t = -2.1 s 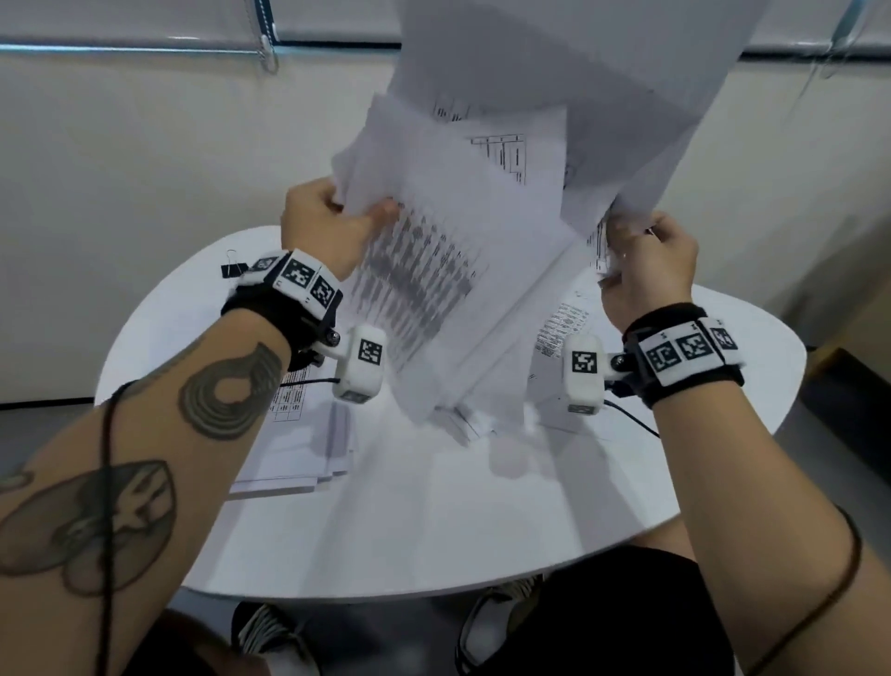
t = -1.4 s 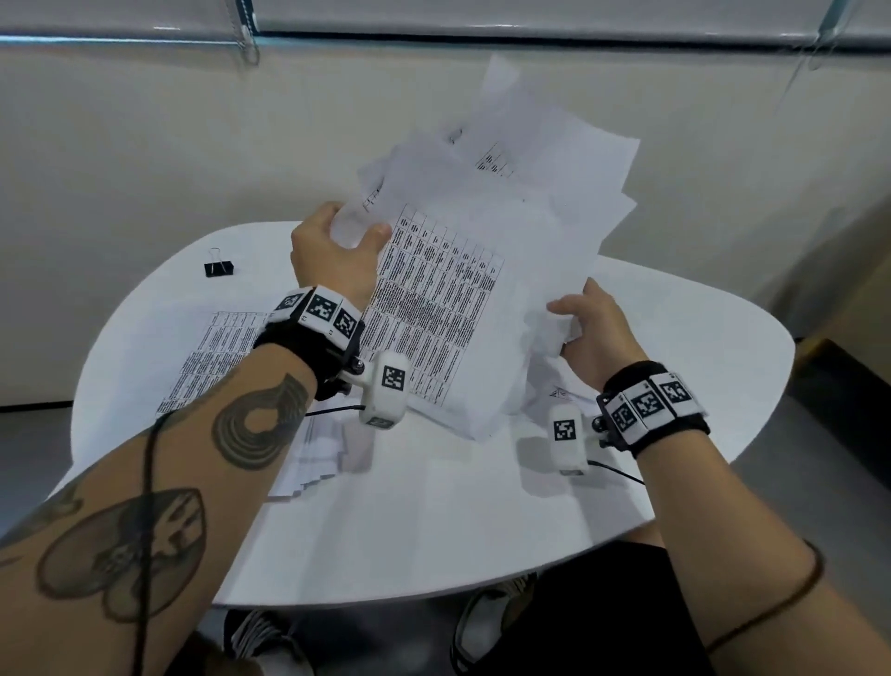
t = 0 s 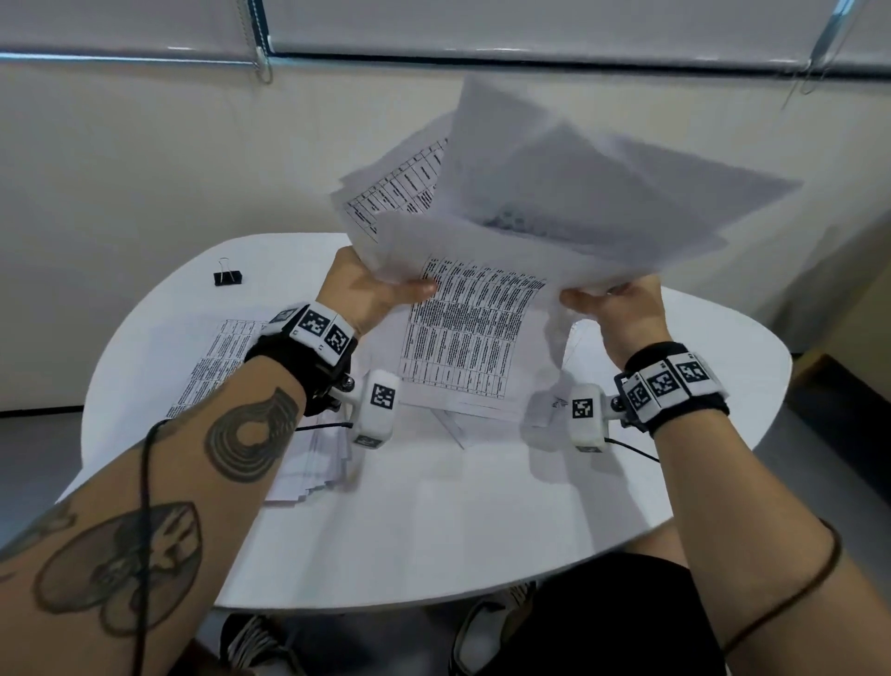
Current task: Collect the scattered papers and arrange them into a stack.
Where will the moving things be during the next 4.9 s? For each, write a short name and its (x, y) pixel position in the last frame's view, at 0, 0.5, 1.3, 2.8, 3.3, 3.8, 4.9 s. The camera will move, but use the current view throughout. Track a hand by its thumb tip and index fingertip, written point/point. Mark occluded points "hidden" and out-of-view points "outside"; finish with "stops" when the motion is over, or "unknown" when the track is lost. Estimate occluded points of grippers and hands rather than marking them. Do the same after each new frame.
bundle of printed sheets: (501, 258) (490, 282) (529, 281) (472, 283) (457, 283) (225, 390) (207, 377)
stack of printed papers: (539, 387) (539, 387) (539, 387) (539, 387) (539, 387) (539, 387) (479, 320)
left hand: (438, 286)/(419, 260) (449, 281)/(431, 251) (468, 294)/(442, 276) (432, 245)/(404, 229) (414, 293)/(404, 286) (200, 370)/(159, 370) (438, 292)/(399, 274)
right hand: (559, 301)/(576, 279) (546, 301)/(562, 288) (578, 304)/(578, 297) (538, 272)/(563, 241) (521, 317)/(526, 301) (524, 348)/(533, 330) (529, 348)/(566, 302)

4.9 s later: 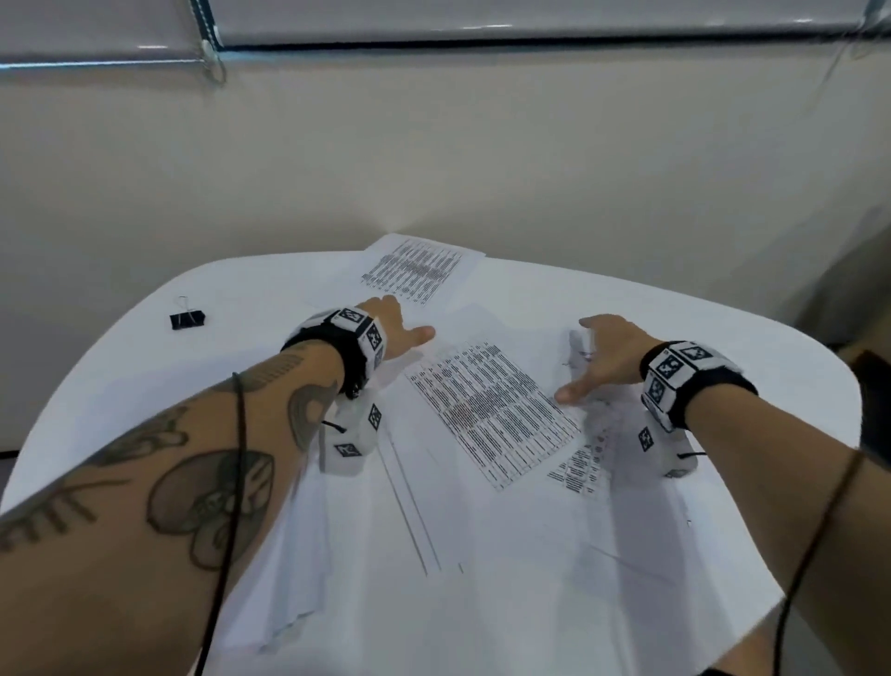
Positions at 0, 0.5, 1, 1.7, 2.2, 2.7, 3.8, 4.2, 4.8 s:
stack of printed papers: (487, 411) (509, 423) (533, 407) (586, 282) (571, 239) (533, 260) (492, 359) (490, 342) (552, 305)
left hand: (434, 326)/(388, 303) (456, 433)/(418, 351) (446, 405)/(397, 336) (470, 411)/(399, 362) (472, 318)/(428, 320) (426, 354)/(411, 303) (450, 327)/(412, 298) (447, 301)/(362, 255) (368, 342)/(362, 335)
right hand: (548, 401)/(585, 327) (569, 418)/(571, 338) (612, 392)/(625, 380) (713, 260)/(702, 217) (634, 304)/(642, 273) (591, 352)/(617, 331) (552, 317)/(582, 304) (564, 297)/(603, 245) (653, 270)/(656, 255)

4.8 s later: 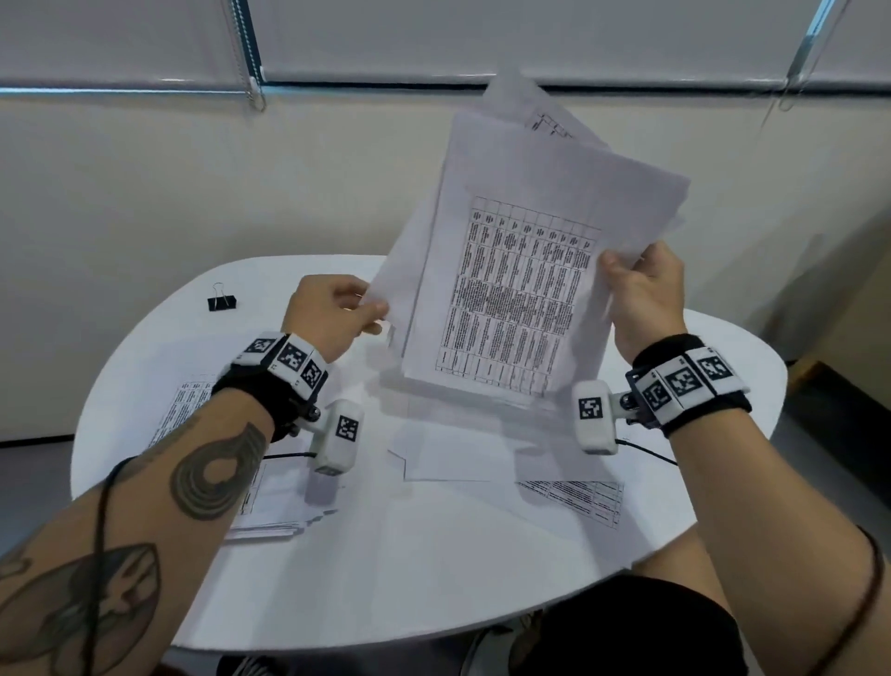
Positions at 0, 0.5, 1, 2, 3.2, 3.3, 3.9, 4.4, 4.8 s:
stack of printed papers: (522, 265) (534, 263) (496, 270) (432, 232) (294, 296) (294, 297) (278, 268) (307, 294) (472, 334)
few loose printed sheets: (508, 460) (508, 460) (508, 460) (508, 460) (541, 346) (560, 351) (515, 470) (545, 356) hidden
left hand: (384, 308)/(379, 303) (413, 352)/(393, 337) (461, 303)/(438, 282) (394, 262)/(384, 244) (266, 300)/(243, 319) (274, 303)/(242, 326) (257, 266)/(242, 280) (289, 289)/(277, 300) (412, 341)/(409, 330)
right hand: (603, 256)/(604, 244) (611, 262)/(610, 250) (562, 249)/(581, 232) (511, 314)/(507, 293) (583, 298)/(578, 291) (608, 285)/(589, 271) (554, 407)/(552, 391) (608, 351)/(616, 337) (537, 349)/(537, 344)

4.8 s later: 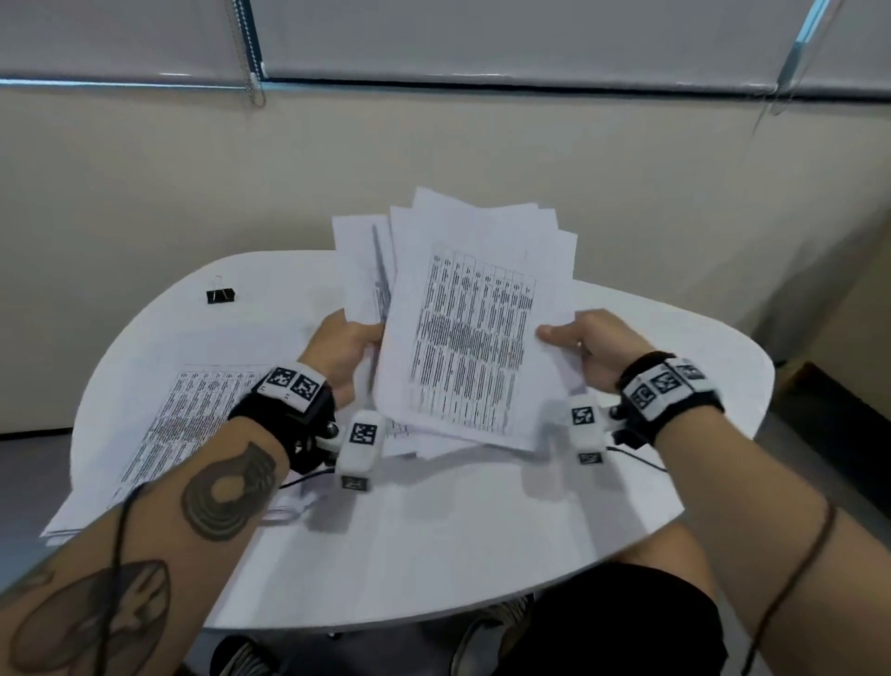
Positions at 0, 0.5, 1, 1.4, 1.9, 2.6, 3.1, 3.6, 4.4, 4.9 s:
stack of printed papers: (466, 328) (469, 301) (491, 296) (474, 310) (453, 295) (230, 428) (120, 452) (343, 247) (415, 296) (413, 305)
left hand: (408, 333)/(406, 323) (405, 263)/(400, 274) (451, 312)/(433, 313) (435, 309)/(422, 309) (411, 284)/(396, 290) (189, 391)/(117, 423) (75, 432)/(23, 449) (272, 259)/(248, 238) (368, 238)/(347, 231) (386, 314)/(356, 299)
right hand: (530, 342)/(531, 339) (530, 323)/(558, 282) (535, 299)/(551, 279) (535, 314)/(547, 288) (508, 296)/(516, 277) (304, 408)/(313, 397) (226, 432)/(252, 424) (418, 252)/(431, 239) (468, 260)/(490, 233) (457, 310)/(475, 287)

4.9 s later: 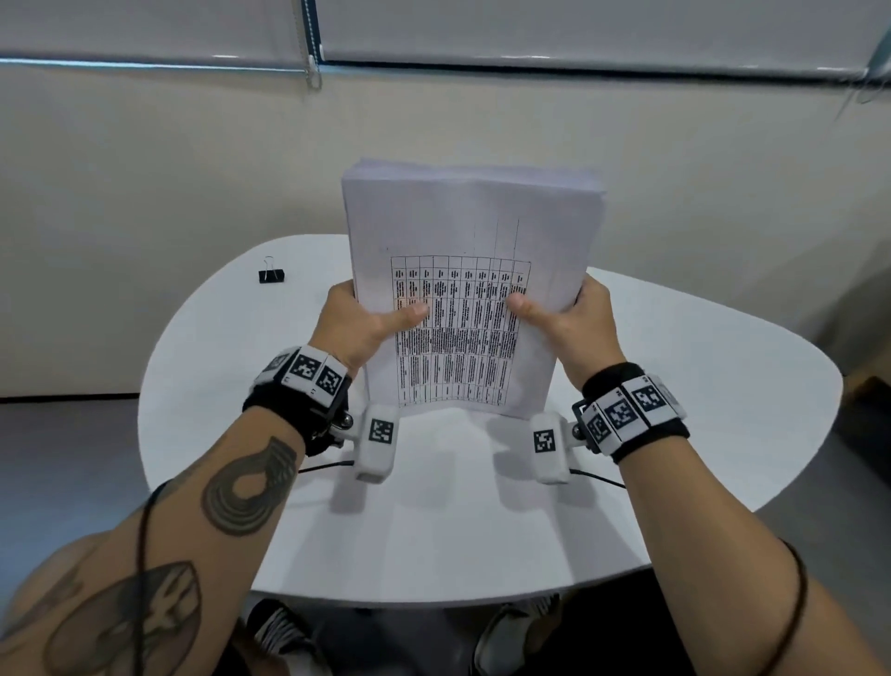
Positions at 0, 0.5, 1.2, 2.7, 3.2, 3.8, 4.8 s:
stack of printed papers: (466, 293) (468, 296) (503, 263) (485, 294) (475, 312) (479, 300) (478, 310)
left hand: (443, 300)/(409, 284) (431, 299)/(411, 290) (415, 271)/(381, 242) (423, 295)/(399, 274) (422, 329)/(396, 296) (377, 226)/(385, 262) (374, 216)/(380, 271)
right hand: (510, 300)/(529, 277) (525, 283)/(548, 252) (579, 272)/(600, 256) (571, 290)/(593, 257) (546, 313)/(578, 286) (596, 231)/(586, 252) (555, 302)/(584, 222)

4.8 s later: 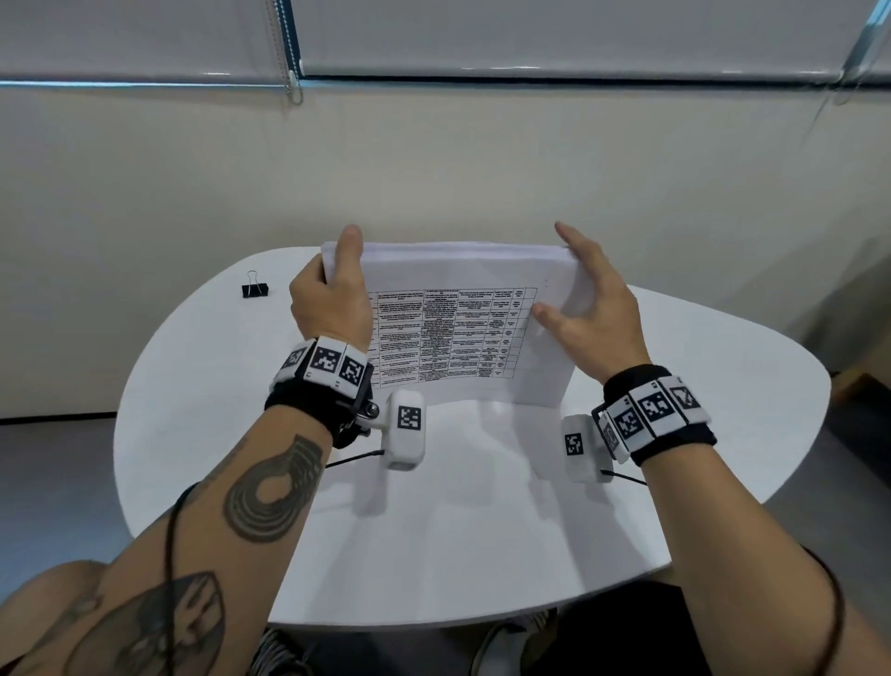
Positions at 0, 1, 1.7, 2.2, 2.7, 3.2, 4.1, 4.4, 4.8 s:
stack of printed papers: (457, 321) (458, 294) (502, 232) (470, 312) (470, 305) (470, 308) (476, 281) (470, 279) (459, 327)
left hand: (347, 229)/(356, 284) (426, 267)/(409, 226) (450, 272)/(425, 257) (428, 326)/(401, 306) (430, 323)/(397, 289) (425, 326)/(392, 302) (377, 245)/(257, 187) (393, 266)/(357, 237) (389, 334)/(350, 297)
right hand: (534, 310)/(560, 230) (496, 289)/(495, 250) (513, 300)/(538, 277) (524, 310)/(546, 280) (533, 306)/(552, 273) (518, 278)/(556, 247) (558, 257)/(567, 231) (547, 288)/(558, 266) (530, 320)/(556, 281)

